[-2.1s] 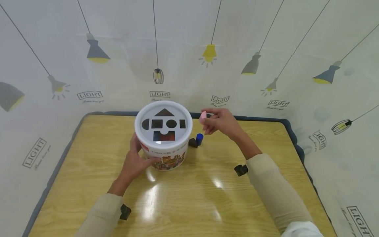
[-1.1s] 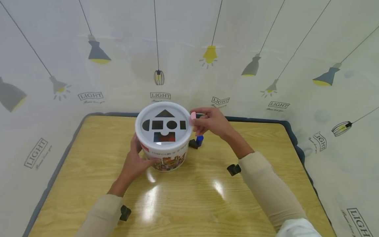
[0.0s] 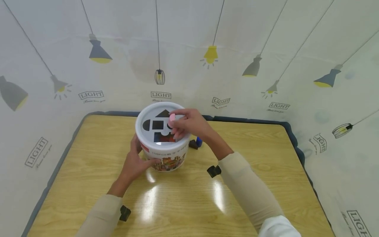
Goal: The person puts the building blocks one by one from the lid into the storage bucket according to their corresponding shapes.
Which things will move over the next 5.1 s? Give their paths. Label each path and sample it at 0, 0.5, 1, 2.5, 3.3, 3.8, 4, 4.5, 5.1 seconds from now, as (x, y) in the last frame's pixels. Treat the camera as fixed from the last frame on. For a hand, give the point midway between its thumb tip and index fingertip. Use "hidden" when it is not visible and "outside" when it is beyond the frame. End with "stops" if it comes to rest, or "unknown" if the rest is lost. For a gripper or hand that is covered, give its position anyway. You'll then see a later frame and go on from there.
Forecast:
pink semicircle block: (172, 118) (161, 120) (151, 120) hidden hidden hidden hidden hidden hidden
right hand: (171, 120) (161, 121) (152, 121) (149, 119) (167, 115) (184, 113) (192, 114) (199, 121) (200, 128)

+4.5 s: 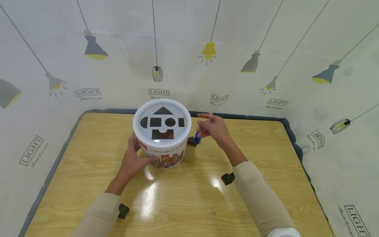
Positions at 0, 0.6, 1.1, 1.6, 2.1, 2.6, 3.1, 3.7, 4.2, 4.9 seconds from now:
blue cylinder block: (198, 138) (198, 138) (198, 138) (199, 136) (198, 136) (199, 134) (200, 130) (199, 128) (199, 128) (198, 125)
right hand: (198, 118) (198, 125) (199, 132) (197, 134) (196, 134) (196, 133) (197, 130) (196, 127) (196, 129) (195, 124)

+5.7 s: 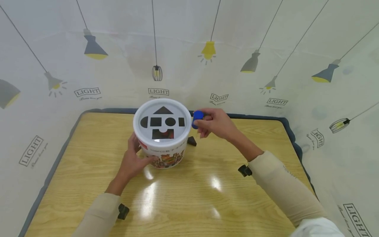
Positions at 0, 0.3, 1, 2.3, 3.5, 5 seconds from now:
blue cylinder block: (198, 118) (199, 116) (190, 115) (175, 116) hidden hidden
right hand: (194, 118) (194, 116) (186, 115) (173, 116) (176, 114) (195, 122)

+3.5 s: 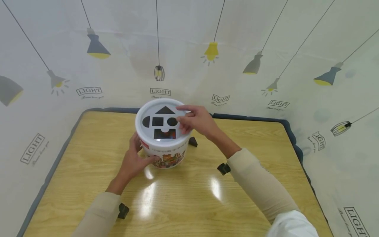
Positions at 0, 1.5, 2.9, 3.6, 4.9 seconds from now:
dark brown triangle block: (193, 142) (193, 142) (192, 141) (193, 140) (200, 118)
right hand: (178, 114) (196, 123) (194, 138) (195, 139) (204, 118)

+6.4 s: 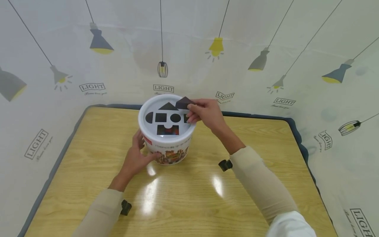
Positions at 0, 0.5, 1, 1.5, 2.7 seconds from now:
dark brown triangle block: (185, 103) (175, 102) (170, 103) (168, 105) hidden
right hand: (188, 105) (180, 104) (175, 104) stops

